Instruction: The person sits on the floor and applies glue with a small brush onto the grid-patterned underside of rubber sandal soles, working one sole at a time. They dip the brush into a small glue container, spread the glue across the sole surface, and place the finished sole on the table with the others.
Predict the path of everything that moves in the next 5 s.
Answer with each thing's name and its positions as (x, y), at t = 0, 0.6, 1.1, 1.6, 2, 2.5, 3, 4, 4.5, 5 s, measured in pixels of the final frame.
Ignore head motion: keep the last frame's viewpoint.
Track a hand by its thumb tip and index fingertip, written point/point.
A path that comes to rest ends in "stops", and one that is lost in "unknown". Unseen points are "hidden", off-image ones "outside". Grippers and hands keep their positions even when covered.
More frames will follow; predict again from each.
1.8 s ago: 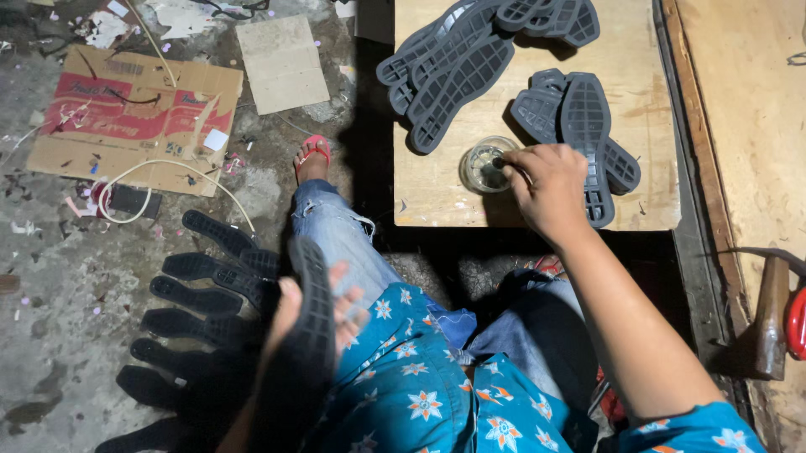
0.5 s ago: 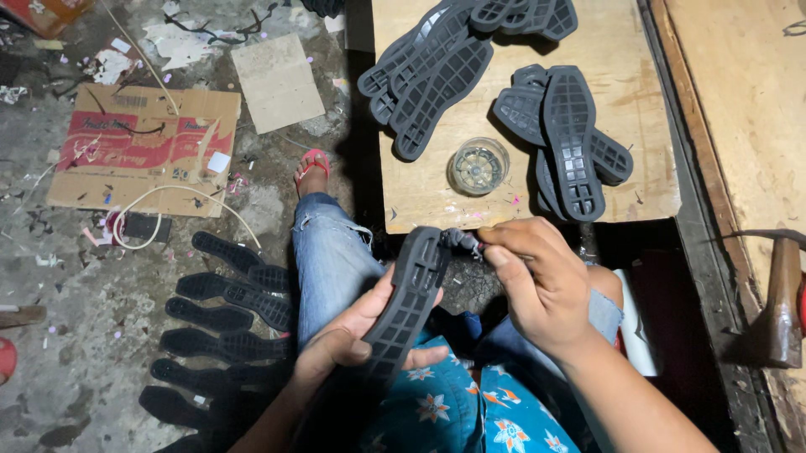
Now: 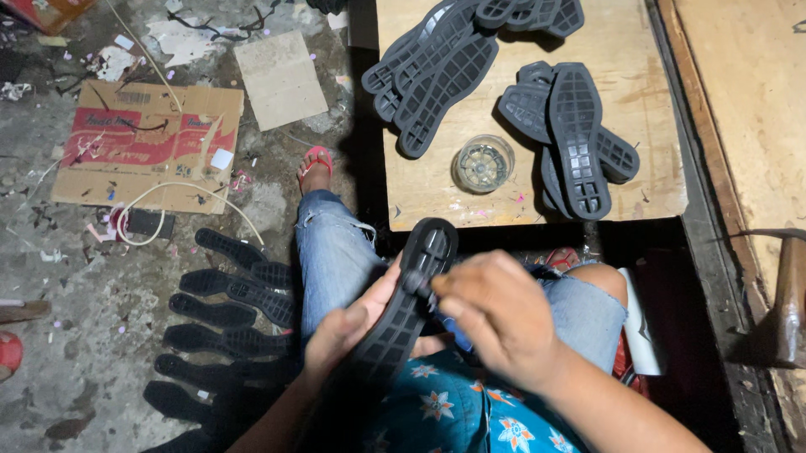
small glue brush: (426, 288) (452, 226) (421, 283) (413, 282) (397, 311) (415, 297) (431, 287) (444, 267) (447, 280) (481, 243)
black rubber sandal sole: (403, 308) (422, 276) (432, 249) (421, 221) (409, 215) (392, 206) (402, 236) (387, 272) (400, 297) (393, 303)
left hand: (361, 305)/(422, 247) (359, 229)/(439, 214) (367, 212)/(445, 191) (349, 188)/(420, 152) (334, 177)/(400, 135) (300, 179)/(380, 122) (314, 205)/(409, 165) (300, 215)/(403, 178) (322, 242)/(430, 218) (318, 247)/(430, 230)
right hand: (443, 302)/(444, 282) (475, 235)/(466, 223) (452, 287)/(442, 270) (436, 304)/(431, 285) (421, 345)/(415, 319) (444, 313)/(439, 298) (454, 298)/(451, 287) (461, 308)/(452, 284) (469, 295)/(467, 276) (501, 261)/(496, 246)

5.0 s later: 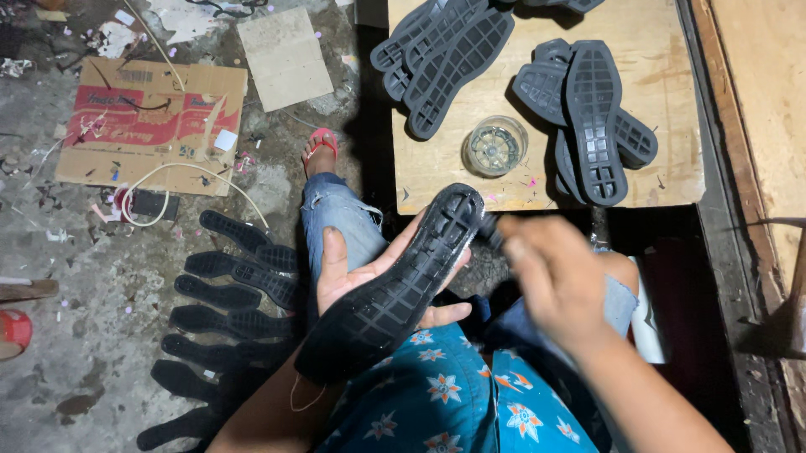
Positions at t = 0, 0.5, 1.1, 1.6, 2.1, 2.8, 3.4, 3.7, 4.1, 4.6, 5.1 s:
small glue brush: (491, 228) (496, 219) (403, 323) (454, 270) (441, 245) (529, 236) (525, 237) (530, 235) (537, 234) (527, 231) (555, 238)
black rubber sandal sole: (401, 287) (407, 293) (424, 237) (418, 217) (413, 245) (310, 318) outside outside outside outside outside
left hand: (325, 229)/(439, 214) (354, 245)/(450, 222) (369, 202)/(442, 177) (376, 192)/(430, 149) (382, 222)/(425, 188) (276, 380)/(277, 354) outside outside outside (267, 436)/(267, 441) (312, 360)/(308, 359)
right hand: (511, 246)/(506, 231) (514, 236)/(507, 221) (434, 352)/(419, 330) (475, 281)/(465, 264) (470, 262)/(462, 247) (544, 229)/(536, 229) (531, 228)/(526, 227) (533, 224)/(528, 222) (527, 221)/(523, 224) (522, 218)/(522, 219) (568, 219)/(561, 230)

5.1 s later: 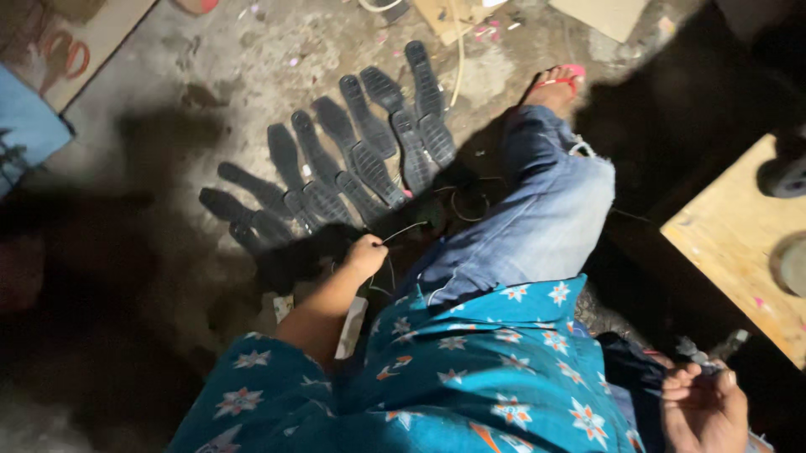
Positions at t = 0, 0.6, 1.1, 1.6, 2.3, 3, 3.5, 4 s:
small glue brush: (700, 360) (664, 363) (631, 340) (609, 325) (612, 326) (615, 328) (723, 306) (773, 258)
black rubber sandal sole: outside outside outside outside outside outside (537, 263) (544, 271)
left hand: (395, 236)/(389, 231) (493, 168)/(498, 140) (695, 309)/(731, 305) (671, 186)/(707, 146) (740, 376)/outside outside (600, 183)/(633, 225) (543, 235)/(574, 255)
right hand: (737, 361)/(717, 361) (701, 383)/(688, 358) (652, 347)/(638, 325) (631, 339)/(616, 318) (626, 336)/(610, 324) (635, 336)/(622, 316) (737, 335)/(733, 316) (765, 265)/(775, 257)

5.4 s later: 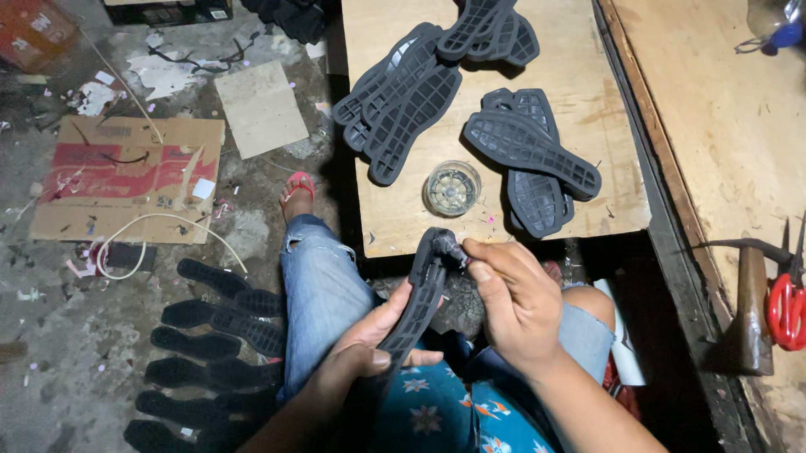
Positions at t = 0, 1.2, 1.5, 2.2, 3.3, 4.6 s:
small glue brush: (455, 252) (465, 255) (464, 271) (440, 303) (413, 343) (489, 260)
black rubber sandal sole: (405, 321) (414, 282) (413, 271) (418, 255) (436, 255) (428, 293)
left hand: (380, 358)/(415, 285) (354, 275)/(429, 221) (351, 274)/(431, 205) (362, 248)/(426, 190) (403, 234)/(442, 191) (303, 272)/(435, 237)
right hand: (479, 266)/(474, 246) (490, 279)/(479, 259) (489, 296)/(481, 277) (459, 320)/(449, 304) (440, 368)/(428, 346) (519, 289)/(513, 263)

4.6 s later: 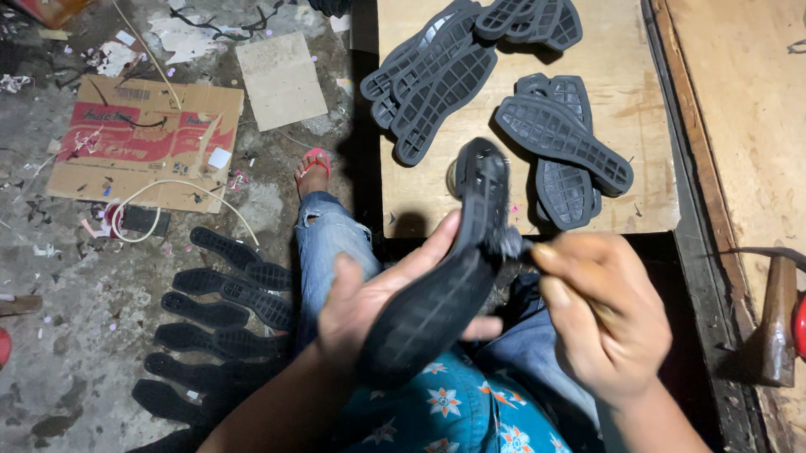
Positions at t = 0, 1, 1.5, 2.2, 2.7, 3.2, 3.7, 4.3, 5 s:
small glue brush: (518, 247) (463, 255) (489, 221) hidden hidden (460, 243) (422, 312) (438, 318) (419, 310)
black rubber sandal sole: (447, 277) (426, 304) (426, 301) (411, 297) (431, 256) (455, 236) (426, 215) (430, 208) (444, 216)
left hand: (328, 244)/(460, 220) (368, 229)/(467, 226) (389, 259)/(459, 229) (393, 243)/(454, 226) (381, 214)/(450, 196) (401, 184)/(484, 172) (368, 167)/(423, 139) (359, 164)/(439, 140) (379, 175)/(451, 149)
right hand: (546, 279)/(544, 252) (477, 291)/(463, 266) (514, 244)/(512, 228) (461, 295)/(456, 277) (443, 327)/(440, 311) (467, 274)/(466, 256) (438, 349)/(431, 319) (457, 347)/(454, 324) (439, 349)/(437, 323)

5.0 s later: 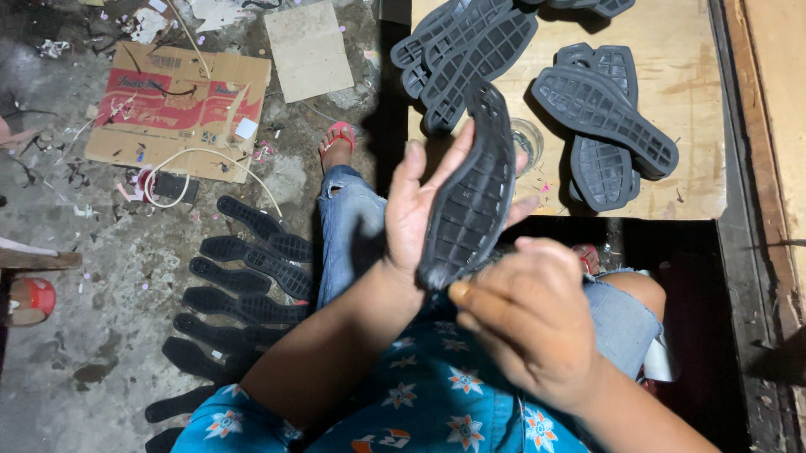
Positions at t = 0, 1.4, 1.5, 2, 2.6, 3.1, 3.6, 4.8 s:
small glue brush: (442, 282) (501, 249) hidden hidden hidden (499, 259) (516, 257) (512, 153)
black rubber sandal sole: (472, 189) (529, 228) (584, 238) outside outside outside stops
black rubber sandal sole: (603, 116) (603, 116) (603, 116) (603, 116) (603, 116) (600, 117) (595, 101) (373, 286)
left hand: (407, 144)/(483, 120) (464, 223)/(513, 202) (515, 267)/(558, 208) outside outside (617, 185)/(658, 146) (609, 119)/(649, 107) (347, 249)/(406, 224)
right hand: (460, 321)/(460, 295) (517, 233)/(504, 233) (502, 236)/(494, 231) (488, 230)/(486, 219) (496, 225)/(491, 213) (504, 240)/(494, 243) (515, 238)/(513, 235) (522, 163)/(520, 143)

